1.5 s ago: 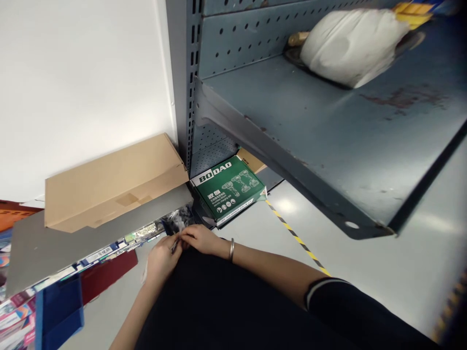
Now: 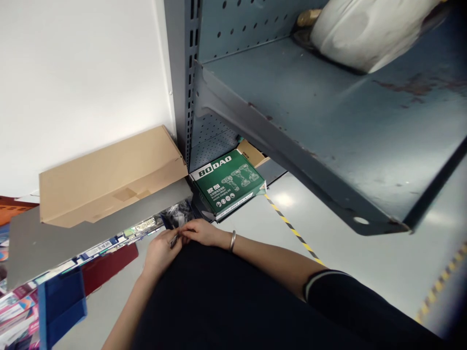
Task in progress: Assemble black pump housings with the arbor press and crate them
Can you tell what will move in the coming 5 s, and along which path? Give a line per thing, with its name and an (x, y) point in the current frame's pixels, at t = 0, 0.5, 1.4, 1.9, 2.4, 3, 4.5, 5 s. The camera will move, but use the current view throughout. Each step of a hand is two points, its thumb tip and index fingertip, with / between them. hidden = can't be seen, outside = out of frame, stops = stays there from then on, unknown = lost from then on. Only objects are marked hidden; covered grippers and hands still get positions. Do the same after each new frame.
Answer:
slim silver hand tool: (174, 240) (174, 240) (170, 237) (158, 224) (155, 231) (151, 239) (153, 245) (153, 240)
left hand: (179, 238)/(183, 232) (176, 235)/(180, 232) (171, 233)/(173, 231) (168, 219)/(171, 218) unknown
right hand: (182, 234)/(178, 237) (183, 235)/(179, 237) (183, 234)/(183, 234) (179, 230)/(176, 233) (190, 207)/(188, 216) (186, 218)/(177, 221) (195, 218)/(184, 228) (200, 218)/(188, 227)

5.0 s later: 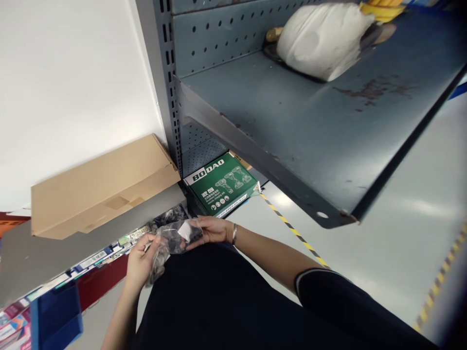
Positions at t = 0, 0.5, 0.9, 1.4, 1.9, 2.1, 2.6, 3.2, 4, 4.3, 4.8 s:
clear plastic parts bag: (171, 240) (177, 233) (178, 235) (180, 237) (181, 240) (181, 239) (179, 237) (178, 241) (177, 234) (178, 233) (174, 237)
slim silver hand tool: (146, 247) (170, 235) (170, 233) (175, 237) (177, 240) (178, 240) (174, 236) (183, 239) (178, 232) (176, 234) (175, 243)
left hand: (160, 237)/(162, 243) (174, 234)/(175, 220) (174, 232)/(179, 229) (173, 241)/(179, 236) (172, 245)/(180, 236) (172, 245)/(180, 235) (172, 240)/(177, 230) (183, 242)/(185, 233) (178, 237)/(178, 235) (177, 237)/(178, 235) (172, 243)/(180, 237)
right hand: (191, 222)/(181, 232) (183, 227)/(181, 231) (185, 236)/(185, 235) (182, 240)/(183, 241) (191, 248)/(188, 244) (191, 247)/(188, 241) (189, 243)/(187, 242) (189, 247)/(184, 244) (187, 245)/(185, 243) (191, 219)/(187, 224) (190, 223)/(186, 226)

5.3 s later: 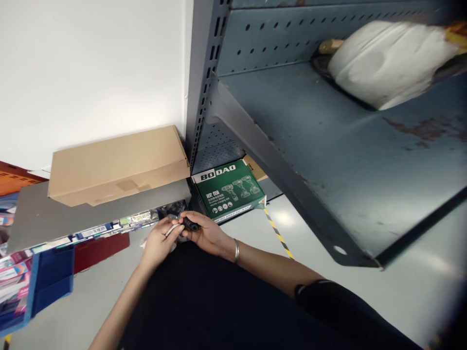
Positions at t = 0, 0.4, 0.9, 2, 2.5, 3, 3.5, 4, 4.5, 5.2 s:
clear plastic parts bag: (169, 236) (171, 234) (173, 223) (175, 228) (176, 234) (177, 229) (178, 232) (175, 231) (174, 235) (170, 238)
handful of small black parts: (190, 225) (191, 226) (200, 223) (193, 229) (191, 229) (201, 217) (198, 228) (199, 225) (194, 229) (185, 226)
left hand: (181, 226)/(182, 236) (182, 224)/(181, 234) (179, 234)/(180, 228) (176, 229)/(177, 227) (176, 225)/(175, 228) (175, 228)/(175, 231) (175, 233)/(179, 227) (166, 232)/(174, 222) stops
right hand: (189, 216)/(184, 215) (187, 215)/(182, 214) (195, 208)/(191, 214) (188, 222)/(177, 218) (182, 219)/(173, 220) (188, 219)/(184, 220) (186, 227)/(190, 234) (190, 222)/(182, 217) (185, 217)/(178, 222) (174, 227)/(169, 229)

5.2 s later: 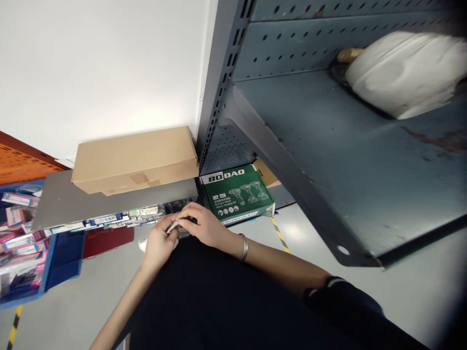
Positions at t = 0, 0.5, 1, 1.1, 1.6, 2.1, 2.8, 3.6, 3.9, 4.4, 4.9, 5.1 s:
handful of small black parts: (191, 221) (192, 223) (193, 218) (194, 218) (195, 218) (191, 224) (188, 231) (186, 227) (190, 219) (196, 221) stops
right hand: (180, 221)/(175, 221) (183, 221)/(176, 223) (185, 223)/(176, 216) (184, 222)/(176, 217) (188, 204)/(182, 219) (182, 206)/(186, 227) (176, 216)/(181, 230) (177, 213)/(178, 224) (178, 221)/(181, 226) (190, 219)/(177, 214) (189, 211)/(178, 212) (187, 210)/(176, 213)

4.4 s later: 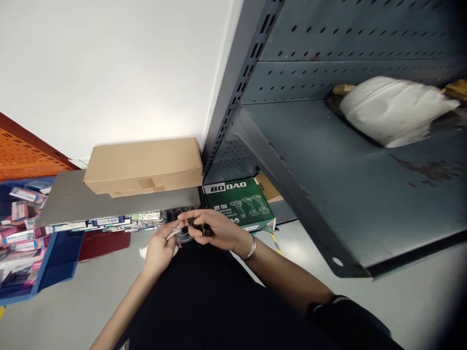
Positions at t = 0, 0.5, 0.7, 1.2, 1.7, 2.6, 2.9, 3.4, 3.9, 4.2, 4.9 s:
handful of small black parts: (200, 227) (201, 225) (199, 225) (189, 227) (190, 224) (187, 228) (186, 226) (200, 222) (197, 230) (192, 229) (186, 227)
right hand: (194, 225)/(182, 219) (194, 218)/(183, 217) (192, 216)/(181, 218) (185, 225)/(176, 227) (188, 230)/(178, 219) (185, 232)/(173, 228) (187, 231)/(173, 224) (192, 215)/(189, 211) (187, 222)/(180, 218) (181, 231)/(176, 228) (184, 233)/(178, 223)

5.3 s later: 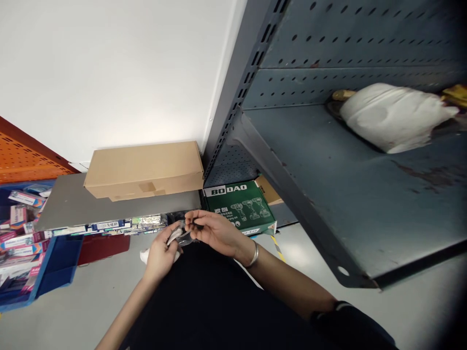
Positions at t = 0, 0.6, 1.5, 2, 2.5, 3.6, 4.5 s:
clear plastic parts bag: (180, 238) (179, 239) (177, 241) (178, 241) (177, 240) (176, 247) (179, 238)
handful of small black parts: (196, 226) (194, 225) (189, 231) (193, 230) (189, 233) (189, 229) hidden
right hand: (194, 222)/(189, 218) (190, 231)/(182, 226) (187, 237)/(175, 227) (187, 235)/(178, 227) (186, 238)/(177, 231) (192, 224)/(185, 226) (189, 229)/(180, 224)

